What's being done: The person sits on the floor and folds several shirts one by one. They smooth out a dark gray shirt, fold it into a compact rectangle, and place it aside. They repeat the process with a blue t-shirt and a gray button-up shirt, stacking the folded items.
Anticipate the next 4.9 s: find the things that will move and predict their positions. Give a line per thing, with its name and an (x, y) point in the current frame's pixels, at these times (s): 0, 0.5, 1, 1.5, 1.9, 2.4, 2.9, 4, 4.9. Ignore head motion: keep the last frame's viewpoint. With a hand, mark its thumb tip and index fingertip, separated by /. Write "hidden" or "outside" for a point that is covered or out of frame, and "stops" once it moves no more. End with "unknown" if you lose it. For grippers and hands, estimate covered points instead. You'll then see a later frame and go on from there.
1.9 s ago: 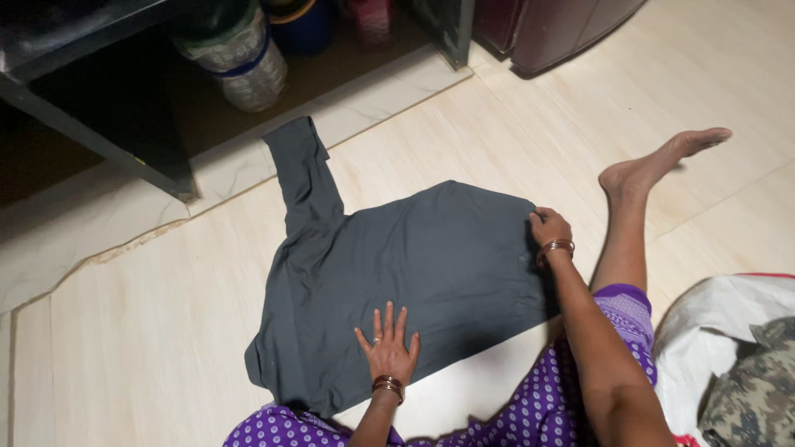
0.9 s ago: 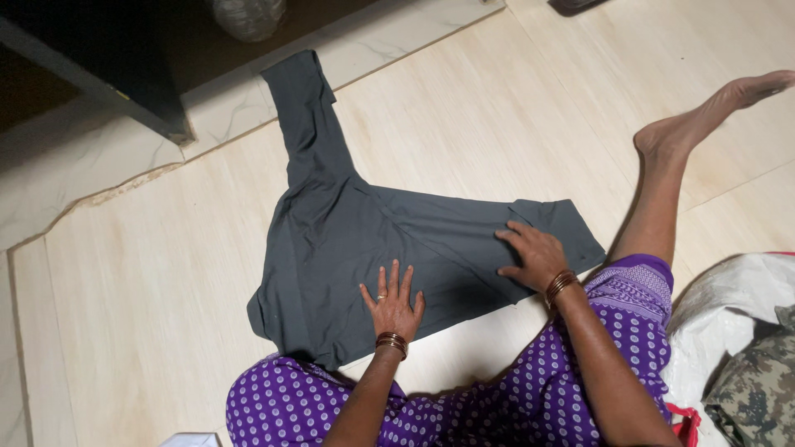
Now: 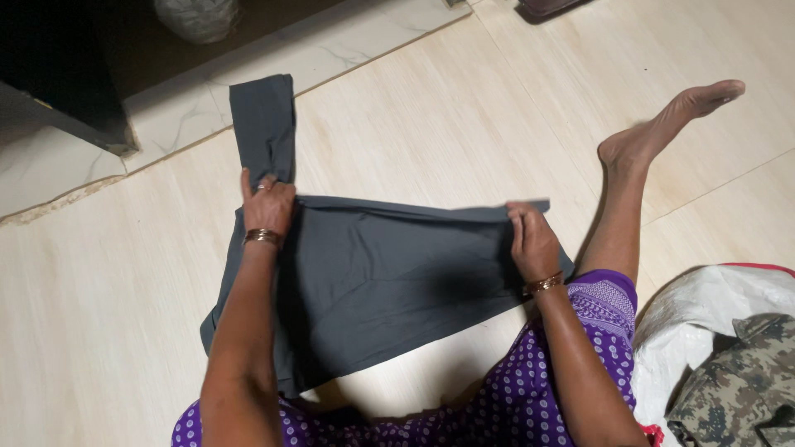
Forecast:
dark gray button-up shirt: (379, 273) (381, 289) (387, 282) (387, 284) (387, 286) (389, 286) (404, 291) (384, 284) (385, 281)
left hand: (285, 193)/(287, 196) (317, 323)/(313, 305) (340, 329)/(337, 316) (334, 337)/(330, 324) (337, 340)/(332, 325) (338, 344)/(333, 332) (348, 345)/(341, 331) (339, 353)/(341, 339) (346, 349)/(338, 351)
right hand: (514, 212)/(513, 210) (514, 239)/(512, 236) (539, 246)/(533, 230) (475, 220)/(476, 207) (528, 176)/(534, 169) (423, 266)/(430, 233) (377, 238)/(381, 231) (534, 267)/(537, 249) (541, 234)/(542, 231)

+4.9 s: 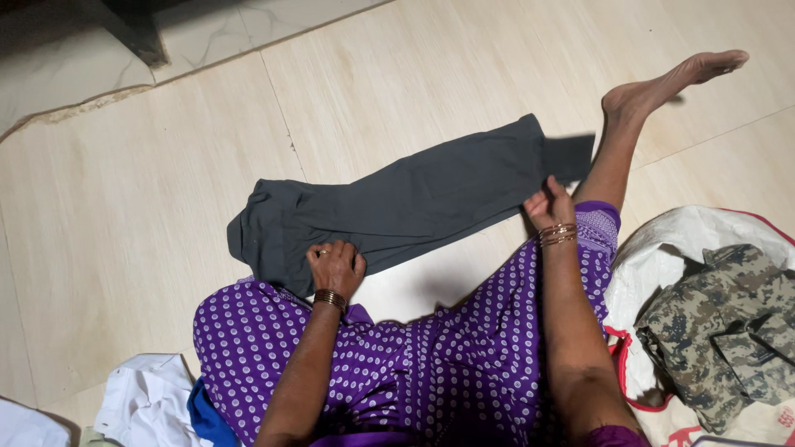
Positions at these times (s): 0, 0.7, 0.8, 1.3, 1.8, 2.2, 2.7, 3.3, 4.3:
left hand: (359, 254)/(352, 254) (322, 206)/(313, 207) (305, 203)/(299, 204) (390, 248)/(391, 220) (360, 245)/(374, 228) (383, 216)/(372, 193) (376, 217)/(362, 192) (300, 214)/(282, 194) (362, 214)/(353, 191)
right hand: (548, 174)/(549, 172) (529, 190)/(536, 193) (532, 189)/(534, 190) (528, 171)/(531, 178) (538, 174)/(548, 173) (407, 210)/(408, 187) (468, 181)/(483, 158) (468, 198)/(478, 176) (357, 229)/(360, 204)

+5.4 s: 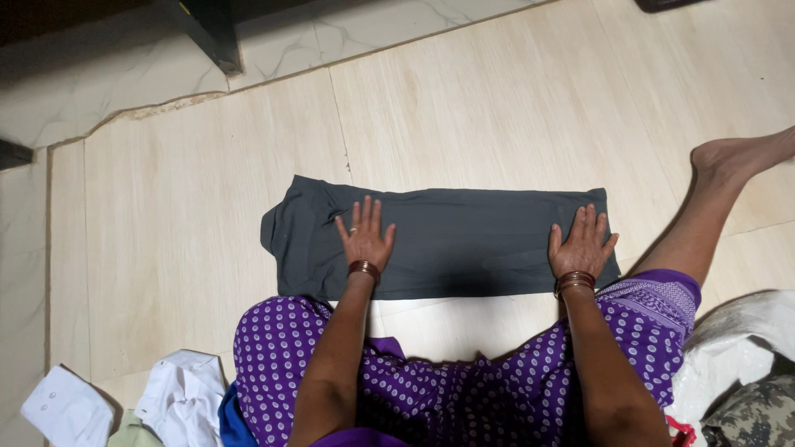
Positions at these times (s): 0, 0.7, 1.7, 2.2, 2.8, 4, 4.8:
dark gray button-up shirt: (441, 242) (441, 242) (441, 242) (441, 242) (441, 242) (441, 242) (425, 239)
left hand: (392, 224)/(376, 200) (373, 231)/(357, 209) (435, 285)/(430, 256) (439, 288)/(433, 259) (440, 288)/(434, 258) (451, 287)/(446, 256) (395, 251)/(376, 226)
right hand: (556, 225)/(583, 209) (559, 228)/(586, 210) (458, 287)/(465, 257) (467, 277)/(480, 250) (483, 259)/(500, 236) (493, 253)/(509, 231) (565, 235)/(607, 235)

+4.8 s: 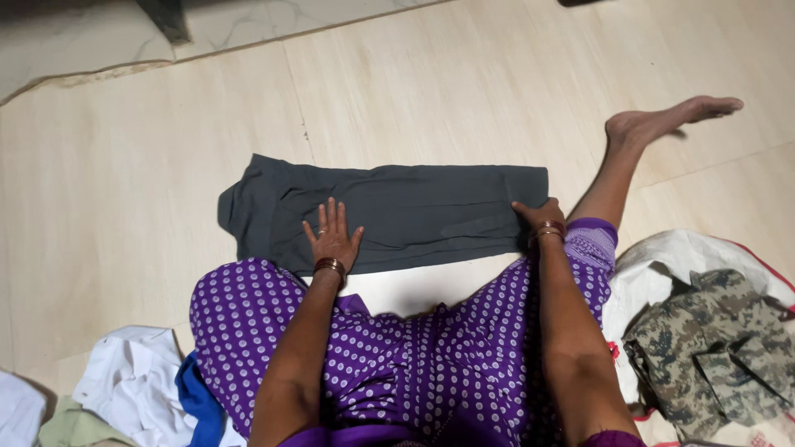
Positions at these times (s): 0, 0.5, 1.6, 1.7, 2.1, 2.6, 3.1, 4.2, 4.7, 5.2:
dark gray button-up shirt: (388, 217) (416, 229) (357, 226) (362, 229) (399, 219) (355, 226) (384, 206) (411, 233) stops
left hand: (360, 227)/(340, 203) (382, 228)/(374, 215) (353, 222)/(345, 209) (373, 230)/(365, 211) (407, 220)/(399, 204) (277, 216)/(287, 216) (340, 237)/(328, 225) (360, 240)/(356, 242) (376, 245)/(367, 225) (412, 234)/(412, 210)
right hand: (515, 204)/(550, 203) (518, 175)/(541, 162) (434, 213)/(453, 214) (437, 221)/(444, 226) (464, 198)/(475, 193) (382, 208)/(395, 191) (406, 211)/(423, 192) (459, 242)/(466, 242) (456, 247)/(466, 227) (417, 234)/(427, 209)

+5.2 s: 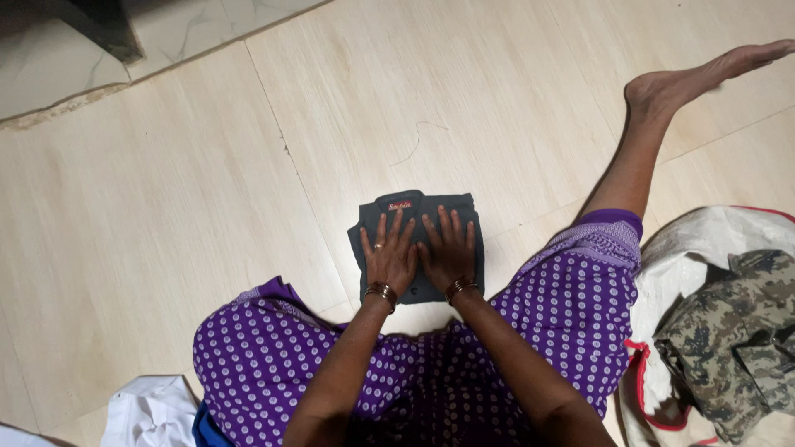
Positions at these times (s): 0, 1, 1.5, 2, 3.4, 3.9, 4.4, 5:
dark gray button-up shirt: (419, 246) (409, 256) (411, 245) (428, 238) (425, 239) (408, 250) (739, 208) (781, 346)
left hand: (415, 246)/(412, 219) (324, 254)/(326, 245) (299, 250)/(305, 244) (426, 230)/(417, 205) (399, 242)/(370, 221) (381, 246)/(365, 235) (379, 248)/(379, 240) (380, 256)/(381, 248)
right hand: (421, 245)/(428, 217) (418, 238)/(440, 199) (444, 248)/(456, 238) (433, 221)/(441, 197) (460, 234)/(490, 209) (437, 251)/(443, 246) (732, 276)/(731, 274) (707, 315)/(681, 288)

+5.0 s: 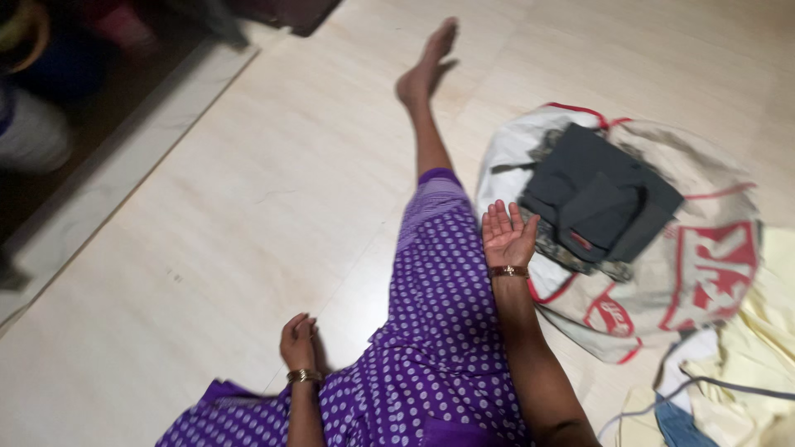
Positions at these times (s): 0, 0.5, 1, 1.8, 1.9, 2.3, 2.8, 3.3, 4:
navy t-shirt with light blue panels: hidden outside outside outside (103, 415) (319, 304) (326, 279) (332, 279) (166, 236)
left hand: (304, 322)/(304, 316) (232, 402)/(229, 393) outside outside (233, 384)/(220, 375) (348, 348)/(348, 334) (268, 309)/(244, 299) (353, 328)/(355, 321) outside
right hand: (535, 215)/(511, 208) (337, 336)/(333, 327) (326, 311)/(324, 307) (350, 312)/(349, 309) (356, 301)/(355, 300) (388, 252)/(385, 257) (405, 218)/(403, 221) (353, 235)/(369, 212) outside

